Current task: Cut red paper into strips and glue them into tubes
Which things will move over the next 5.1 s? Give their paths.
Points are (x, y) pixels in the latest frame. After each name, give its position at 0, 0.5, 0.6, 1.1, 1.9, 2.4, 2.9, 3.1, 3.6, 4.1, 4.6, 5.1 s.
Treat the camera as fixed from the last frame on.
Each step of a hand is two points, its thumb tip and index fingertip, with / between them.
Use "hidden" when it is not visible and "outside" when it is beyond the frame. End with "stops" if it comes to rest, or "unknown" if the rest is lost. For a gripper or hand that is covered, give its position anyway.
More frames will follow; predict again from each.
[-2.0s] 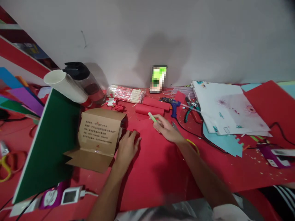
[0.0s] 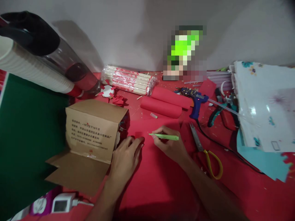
light green pen: (165, 136) (163, 137) (163, 137) (166, 134) (205, 136) (206, 134) (193, 140) (190, 141) (176, 148) (133, 116) (134, 118) (135, 118)
small clear pen cap: (154, 115) (154, 115) (154, 115) (154, 115) hidden hidden (157, 136) (158, 138) hidden hidden hidden hidden
left hand: (140, 145)/(144, 140) (140, 145)/(144, 140) (140, 145)/(144, 140) (140, 145)/(143, 139) (147, 127)/(155, 121) (154, 120)/(153, 117) (165, 142)/(158, 137) (167, 145)/(158, 138) (173, 151)/(169, 144) (133, 133)/(135, 117) (142, 139)/(143, 132) (143, 141)/(143, 135)
right hand: (154, 136)/(153, 137) (153, 136)/(152, 138) (153, 137)/(152, 138) (154, 134)/(153, 135) (194, 136)/(191, 134) (201, 134)/(194, 130) (195, 141)/(187, 137) (191, 142)/(184, 138) (182, 154)/(179, 147) (178, 144)/(174, 137) (166, 157)/(164, 139) (172, 150)/(165, 143)

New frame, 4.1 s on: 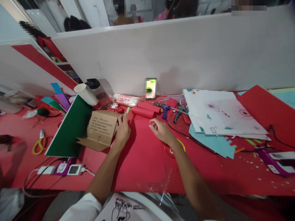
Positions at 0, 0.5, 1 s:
left hand: (127, 123)/(128, 114) (133, 131)/(134, 127) (134, 133)/(133, 129)
right hand: (150, 126)/(148, 124) (148, 143)/(146, 130) (150, 136)/(146, 131)

